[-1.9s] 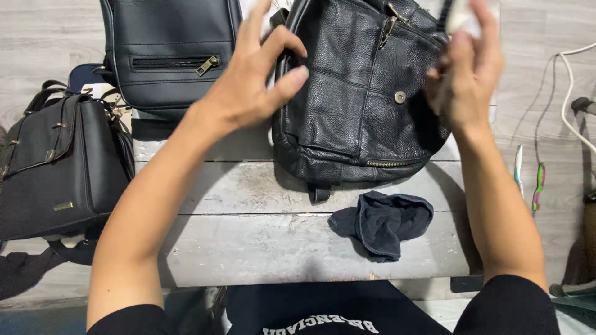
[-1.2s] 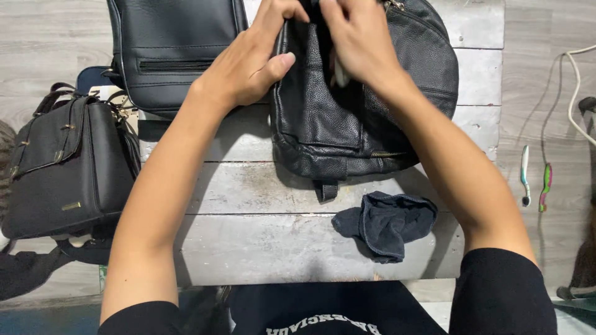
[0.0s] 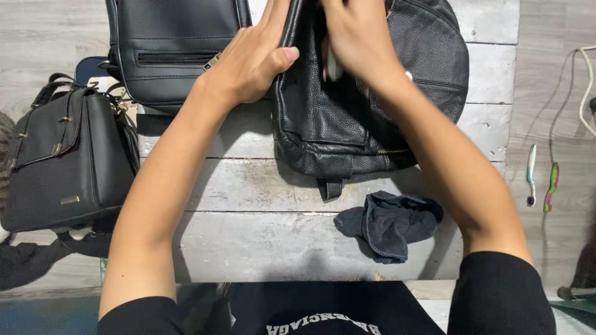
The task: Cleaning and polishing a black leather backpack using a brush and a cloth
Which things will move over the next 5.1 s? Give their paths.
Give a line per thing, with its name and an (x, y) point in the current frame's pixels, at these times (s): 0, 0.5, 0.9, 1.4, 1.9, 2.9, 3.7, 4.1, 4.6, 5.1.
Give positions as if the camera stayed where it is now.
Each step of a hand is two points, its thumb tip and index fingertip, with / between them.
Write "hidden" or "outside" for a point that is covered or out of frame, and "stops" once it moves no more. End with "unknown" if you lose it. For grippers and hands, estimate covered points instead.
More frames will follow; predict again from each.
white and grey cleaning brush: (331, 37) (330, 37) (329, 37) (312, 45) (311, 54) (314, 58) (310, 111) (319, 145) (310, 144) (316, 123)
left hand: (300, 49)/outside (299, 49)/outside (299, 47)/outside (293, 41)/outside (293, 37)/outside (288, 26)/outside (288, 26)/outside (292, 28)/outside (295, 30)/(319, 10) (296, 81)/(310, 38)

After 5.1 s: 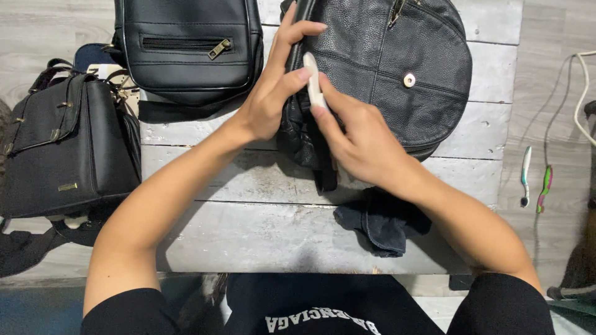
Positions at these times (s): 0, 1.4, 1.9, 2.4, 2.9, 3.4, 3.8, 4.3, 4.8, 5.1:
black pebbled leather backpack: (374, 76) (373, 77) (377, 77) (380, 78) (396, 65) stops
white and grey cleaning brush: (323, 114) (320, 166) (318, 154) (385, 125) (387, 118) (328, 135) (333, 111) (320, 144) (329, 154) (326, 160)
left hand: (305, 71)/(320, 28) (287, 68)/(296, 55) (297, 73)/(302, 56) (319, 118)/(320, 47) (322, 76)/(331, 51) (294, 32)/(305, 54) (298, 34)/(307, 53) (293, 31)/(304, 52) (297, 34)/(309, 50) (295, 32)/(309, 41)
right hand: (318, 114)/(313, 79) (310, 158)/(302, 113) (310, 150)/(312, 113) (374, 116)/(367, 79) (378, 109)/(366, 71) (320, 137)/(331, 92) (325, 114)/(334, 66) (315, 146)/(326, 95) (322, 149)/(335, 105) (318, 151)/(332, 107)

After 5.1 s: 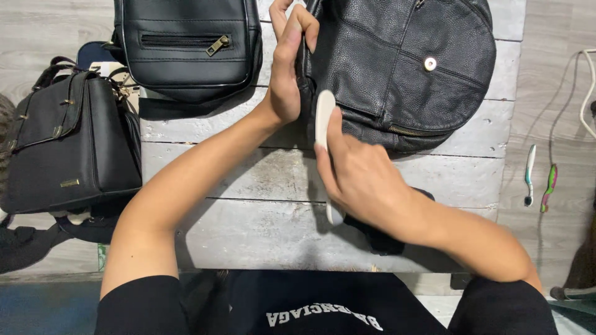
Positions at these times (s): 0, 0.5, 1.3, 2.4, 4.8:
white and grey cleaning brush: (326, 156) (325, 145) (319, 141) (285, 196) (282, 205)
left hand: (294, 27)/(308, 36) (290, 28)/(302, 46) (280, 30)/(298, 50) (317, 42)/(311, 50) (319, 43)/outside
right hand: (318, 148)/(333, 103) (317, 144)/(330, 99) (310, 143)/(323, 91) (282, 202)/(256, 195) unknown

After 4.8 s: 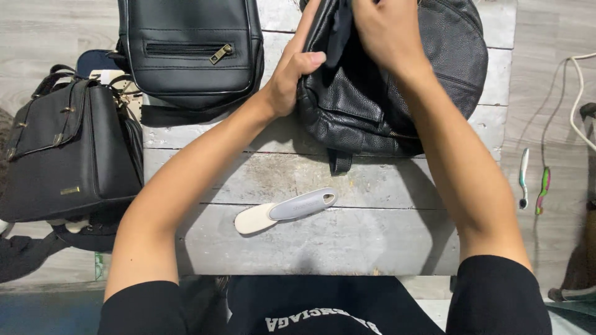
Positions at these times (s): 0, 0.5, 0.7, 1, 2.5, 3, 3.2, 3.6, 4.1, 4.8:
dark navy cloth: hidden hidden (330, 72) hidden (313, 117) (314, 118) (319, 124) (317, 133) (321, 126) (308, 144)
left hand: (318, 54)/outside (319, 57)/outside (321, 57)/outside (317, 52)/outside (313, 47)/(331, 48) (309, 45)/(322, 53) (311, 44)/(321, 54) (310, 45)/(322, 55) (312, 45)/(321, 54) (310, 47)/(317, 57)

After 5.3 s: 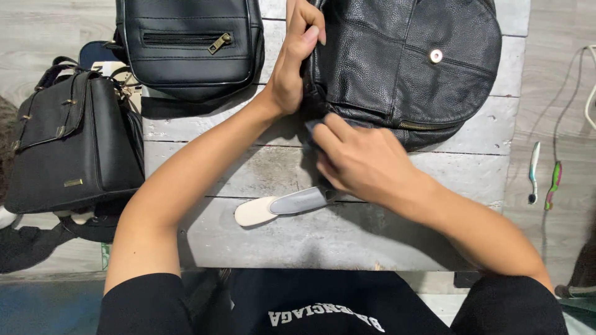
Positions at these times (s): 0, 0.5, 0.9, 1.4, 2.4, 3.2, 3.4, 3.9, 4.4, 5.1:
black pebbled leather backpack: (401, 58) (401, 56) (404, 56) (369, 69) (356, 74) (361, 71) (360, 70) (365, 81) (365, 81) (360, 84)
white and grey cleaning brush: (283, 205) (283, 205) (283, 205) (283, 205) (281, 207) (534, 24) (538, 20) (502, 18) (346, 101) outside
dark navy cloth: (317, 140) (550, 50) (516, 47) (508, 45) (485, 33) stops
left hand: (311, 31)/(318, 43) (324, 60)/outside (344, 84)/(319, 1) (305, 79)/(330, 42) (291, 90)/(259, 59) (314, 110)/(265, 64) (309, 104)/(278, 62) (314, 139)/(295, 74) (317, 84)/(300, 35) (306, 73)/(292, 15)
right hand: (319, 152)/(329, 144) (559, 25)/(564, 16) (510, 37)/(542, 8) (509, 29)/(531, 11) (293, 216)/(283, 191) (477, 42)/(542, 51) (492, 35)/(541, 39) (446, 35)/(486, 10) (344, 95)/(364, 94) outside

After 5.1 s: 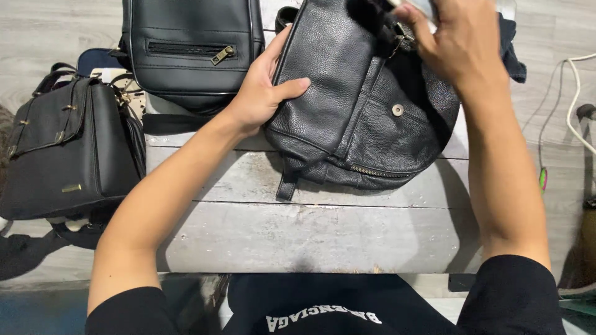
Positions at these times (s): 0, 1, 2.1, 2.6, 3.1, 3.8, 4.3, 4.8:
white and grey cleaning brush: (417, 7) (366, 93) (342, 125) (315, 127) (333, 15) (316, 64) (340, 14) (302, 124)
left hand: (310, 82)/(297, 27) (306, 78)/(292, 27) (302, 69)/(294, 26) (250, 29)/(313, 25) (247, 29)/(309, 26) (231, 33)/(301, 30) (229, 29)/(308, 29) (272, 42)/(307, 29)
right hand: (400, 8)/(428, 5) (374, 101)/(355, 80) (352, 134)/(330, 111) (326, 132)/(301, 111) (331, 47)/(318, 31) (319, 73)/(302, 61) (340, 31)/(339, 21) (308, 143)/(286, 113)

